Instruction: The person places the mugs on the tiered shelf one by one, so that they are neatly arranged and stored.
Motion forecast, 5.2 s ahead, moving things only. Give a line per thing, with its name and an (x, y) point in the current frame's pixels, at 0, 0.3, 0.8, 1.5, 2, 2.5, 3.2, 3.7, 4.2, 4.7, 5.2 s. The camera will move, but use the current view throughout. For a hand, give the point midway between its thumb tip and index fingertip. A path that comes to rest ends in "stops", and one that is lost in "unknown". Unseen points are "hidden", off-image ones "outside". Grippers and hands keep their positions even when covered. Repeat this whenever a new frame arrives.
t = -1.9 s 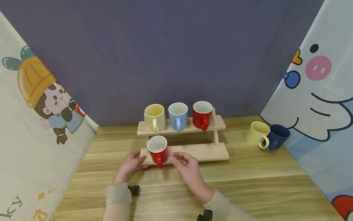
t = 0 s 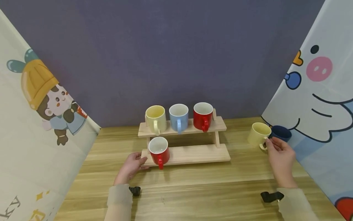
yellow mug: (259, 134) (259, 134) (259, 134) (258, 135) (256, 134) (256, 134) (253, 135) (247, 135) (235, 140) (213, 145) (196, 148)
right hand: (274, 139) (276, 140) (275, 142) (268, 142) (261, 139) (260, 139) (257, 141) (251, 144) (239, 149) (217, 155) (198, 160)

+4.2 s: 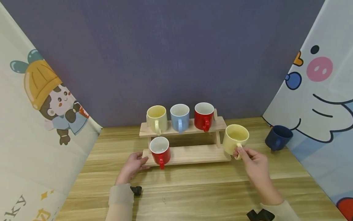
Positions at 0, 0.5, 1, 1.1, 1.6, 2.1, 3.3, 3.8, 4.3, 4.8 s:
yellow mug: (236, 140) (214, 145) (197, 148) (193, 148) (182, 149) stops
right hand: (240, 149) (218, 155) (199, 160) (195, 160) (182, 161) (182, 162) (250, 137) (294, 134) (285, 142) (281, 143)

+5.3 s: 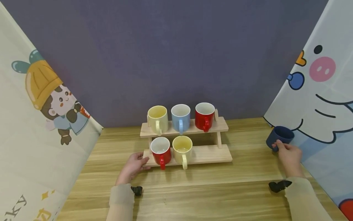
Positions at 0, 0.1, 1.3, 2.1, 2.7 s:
dark blue mug: (280, 138) (279, 138) (262, 137) (229, 144) (209, 148)
right hand: (283, 143) (282, 143) (265, 145) (233, 154) (213, 158)

